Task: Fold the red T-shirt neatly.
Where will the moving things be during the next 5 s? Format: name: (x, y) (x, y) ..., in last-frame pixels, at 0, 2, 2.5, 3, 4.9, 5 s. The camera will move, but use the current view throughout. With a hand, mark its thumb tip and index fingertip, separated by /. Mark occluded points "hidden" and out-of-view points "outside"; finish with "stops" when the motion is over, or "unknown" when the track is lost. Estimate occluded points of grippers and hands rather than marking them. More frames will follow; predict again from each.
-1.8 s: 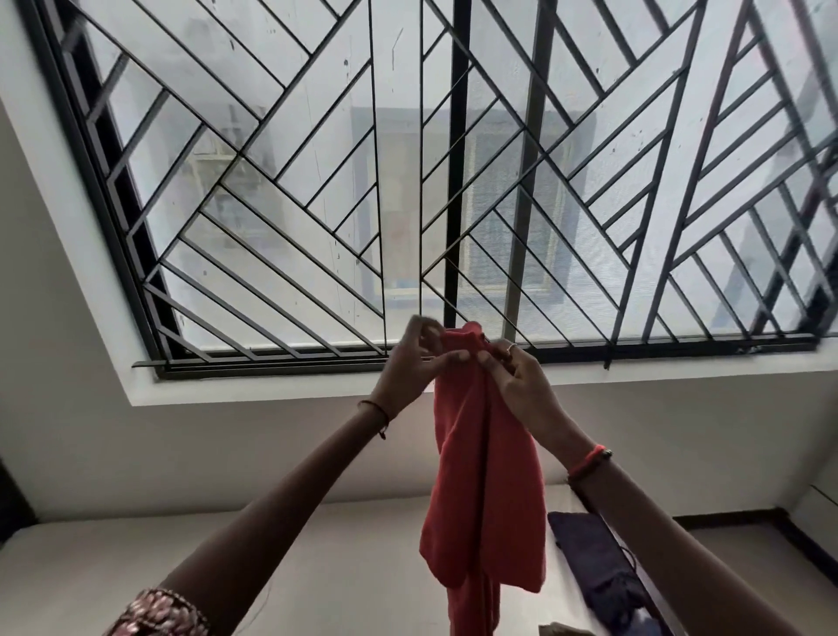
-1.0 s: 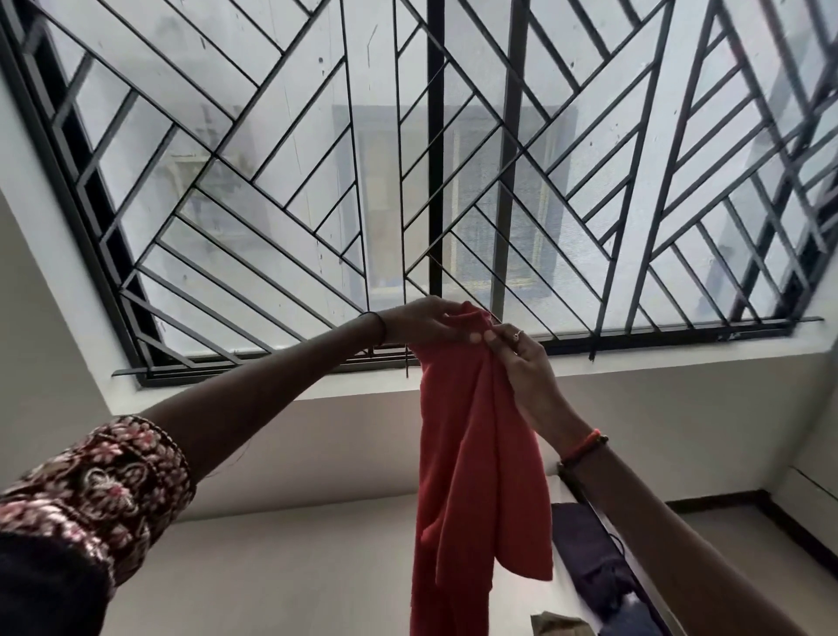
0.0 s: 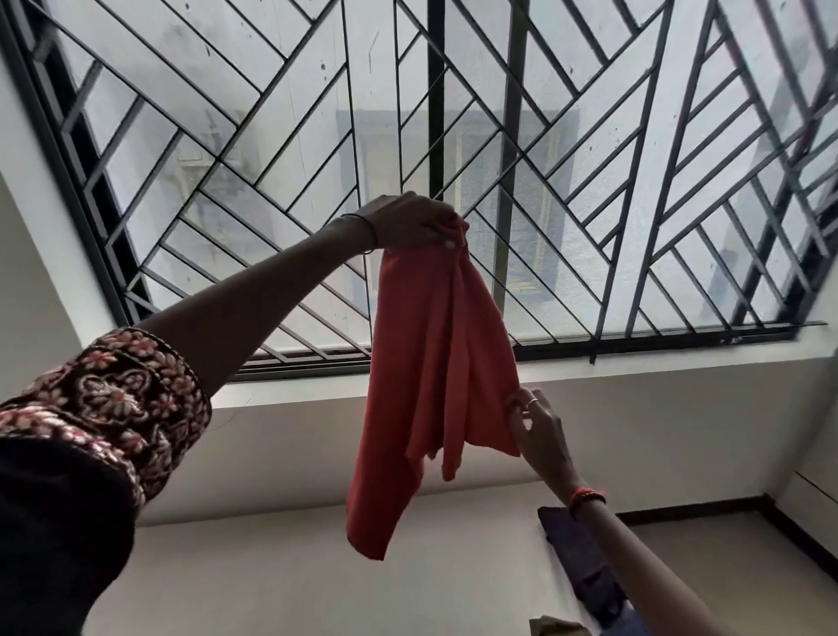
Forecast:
red T-shirt: (429, 367) (387, 405) (380, 416) (380, 403) (398, 468) (407, 466)
left hand: (453, 236)/(450, 226) (378, 242)/(374, 240) unknown
right hand: (512, 405)/(506, 401) (437, 455)/(435, 441) (437, 483)/(440, 473) (426, 468)/(427, 462) (514, 402)/(510, 399) (512, 408)/(509, 406)

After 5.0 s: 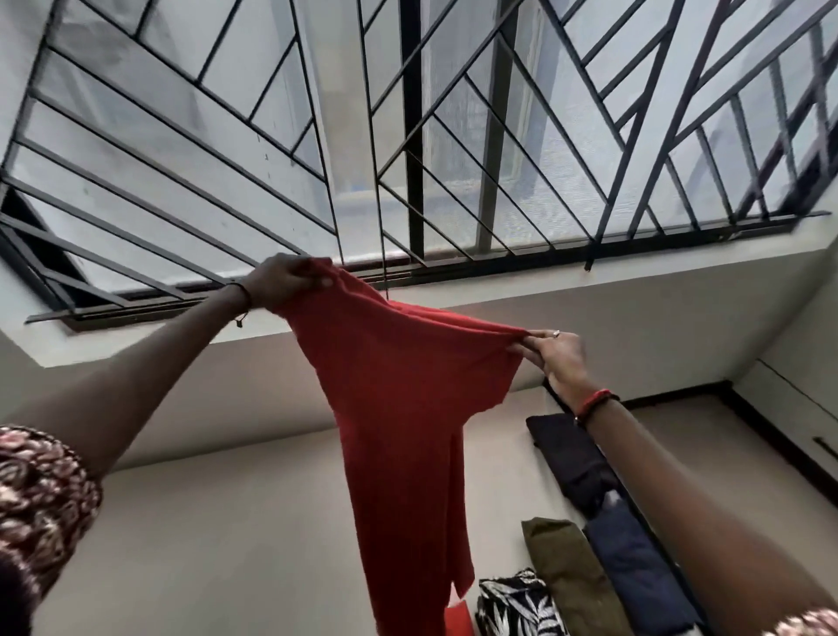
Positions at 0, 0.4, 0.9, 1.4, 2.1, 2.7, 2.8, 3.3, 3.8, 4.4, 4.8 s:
red T-shirt: (403, 420) (442, 328) (405, 519) (387, 550) (397, 520) (388, 514) (388, 514) (385, 525) (378, 533) (401, 511) (404, 509)
left hand: (331, 283)/(335, 270) (351, 280)/(367, 264) (298, 560)/(307, 557) outside (287, 630)/outside (288, 629)/outside (285, 635)/outside (289, 627)/outside (308, 566)/(328, 585) (346, 576)/(347, 594) (342, 576)/(345, 587)
right hand: (523, 343)/(519, 339) (547, 326)/(545, 320) (461, 607)/(451, 587) (437, 595)/(437, 594) (389, 490)/(390, 489) (337, 623)/(330, 576) outside/(321, 605) outside/(313, 612) outside (374, 565)/(375, 559) (370, 540)/(381, 539)

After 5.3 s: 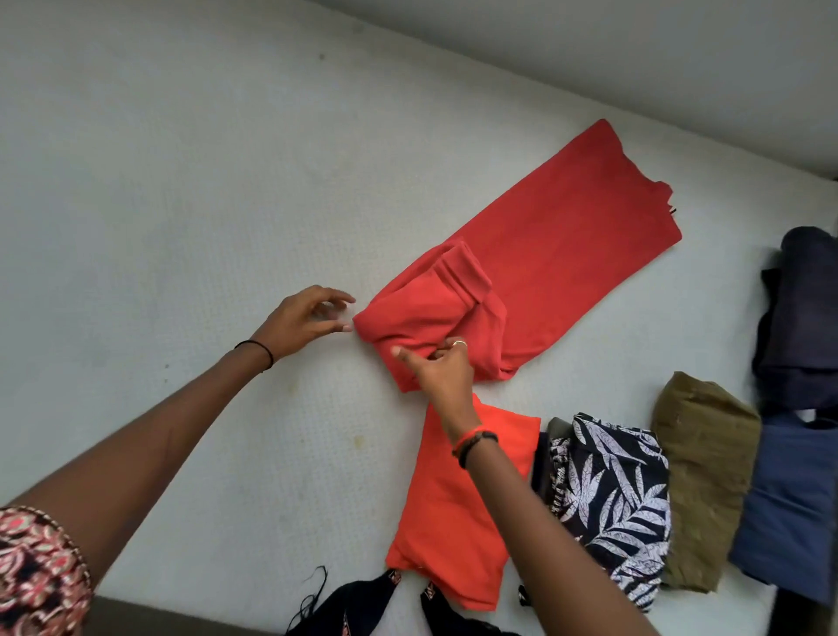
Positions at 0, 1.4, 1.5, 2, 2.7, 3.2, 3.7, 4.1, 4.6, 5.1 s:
red T-shirt: (520, 262) (520, 265) (518, 264) (478, 287) (511, 265) (515, 260) (513, 261) (516, 262) (524, 256) (517, 265)
left hand: (350, 329)/(354, 307) (394, 310)/(387, 310) (392, 309)/(388, 307) (348, 329)/(337, 320) (466, 268)/(482, 250) (451, 235)/(469, 227) (508, 205)/(497, 202) (478, 191)/(471, 207) (425, 257)/(465, 249) (420, 289)/(462, 265)
right hand: (390, 343)/(431, 350) (413, 299)/(465, 264) (396, 319)/(445, 273) (381, 338)/(411, 297) (496, 253)/(461, 274) (565, 245)/(522, 269) (526, 265)/(525, 276) (523, 269)/(519, 269) (443, 329)/(483, 266) (443, 337)/(474, 270)

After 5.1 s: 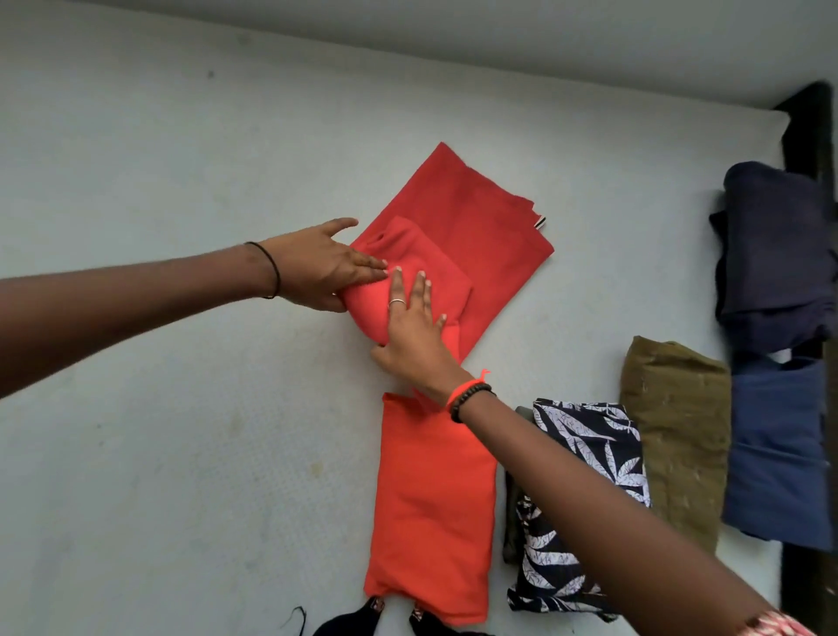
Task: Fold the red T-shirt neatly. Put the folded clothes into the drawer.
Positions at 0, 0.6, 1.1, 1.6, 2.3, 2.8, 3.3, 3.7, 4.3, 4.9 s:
red T-shirt: (443, 256) (455, 251) (461, 250) (456, 246) (477, 359) (438, 504) (432, 498) (440, 508) (434, 503) (434, 503)
left hand: (345, 299)/(387, 266) (429, 176)/(425, 171) (339, 238)/(349, 258) (441, 230)/(433, 236) (439, 345)/(468, 344) (406, 495)/(402, 473) (423, 509)/(422, 481) (432, 575)/(430, 525) outside outside
right hand: (380, 345)/(400, 269) (483, 221)/(459, 224) (480, 192)/(484, 205) (486, 216)/(483, 233) (587, 395)/(513, 375) (480, 536)/(482, 494) (475, 511)/(494, 506) (531, 582)/(532, 585) outside outside

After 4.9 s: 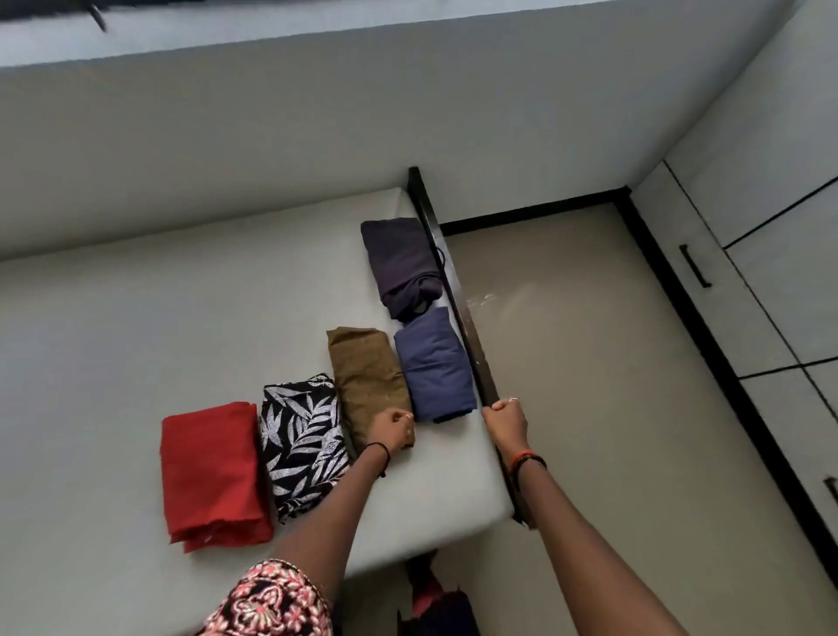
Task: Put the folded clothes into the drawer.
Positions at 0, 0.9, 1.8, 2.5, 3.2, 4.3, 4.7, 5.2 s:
folded blue garment: (435, 366) (436, 362) (495, 381) (715, 440) outside outside outside outside
left hand: (403, 425)/(413, 425) (421, 372)/(424, 365) (475, 352)/(478, 370) (721, 409)/(687, 423) outside outside outside outside
right hand: (486, 415)/(490, 414) (428, 359)/(459, 357) (499, 358)/(496, 364) (760, 415)/(716, 417) outside outside outside outside

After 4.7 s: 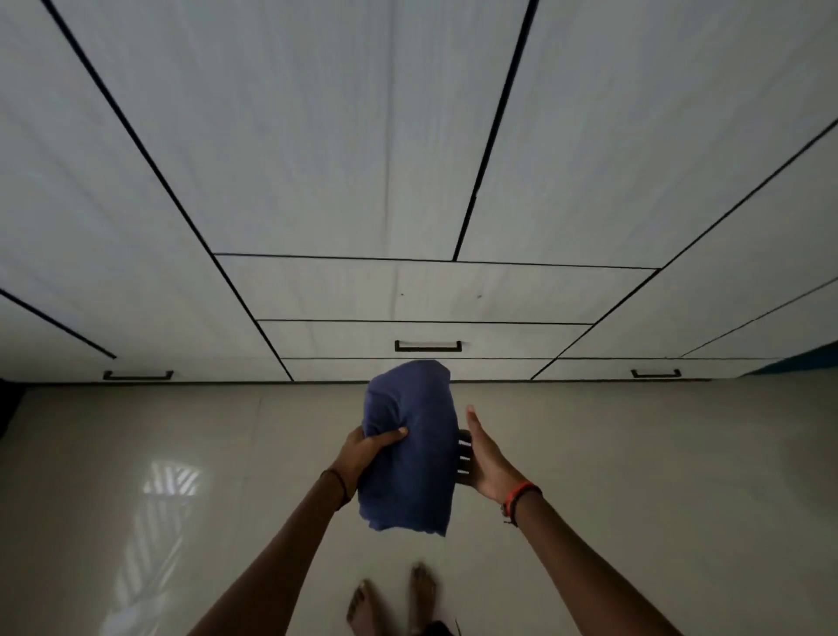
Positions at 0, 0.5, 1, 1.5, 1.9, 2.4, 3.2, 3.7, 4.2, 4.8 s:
folded blue garment: (410, 446) (387, 413) (371, 408) (345, 377) (343, 392) (348, 432) (359, 485) (378, 481) (408, 455) (371, 450)
white drawer with black handle: (427, 340) (427, 340) (427, 347) (440, 378) (440, 411) (434, 441) (435, 473) (442, 466) stops
left hand: (407, 434)/(403, 430) (386, 403)/(378, 401) (367, 400)/(361, 397) (341, 375)/(338, 373) (336, 392)/(336, 387) (340, 433)/(342, 426) (353, 489)/(351, 473) (374, 474)/(375, 465) (414, 444)/(405, 434) (368, 443)/(359, 436)
right hand: (464, 407)/(437, 440) (437, 370)/(439, 357) (428, 375)/(431, 349) (432, 441)/(434, 411) (433, 514)/(438, 474) (429, 569)/(440, 527) outside/(446, 590) (456, 535)/(458, 556) (463, 428)/(424, 447) (378, 442)/(381, 433)

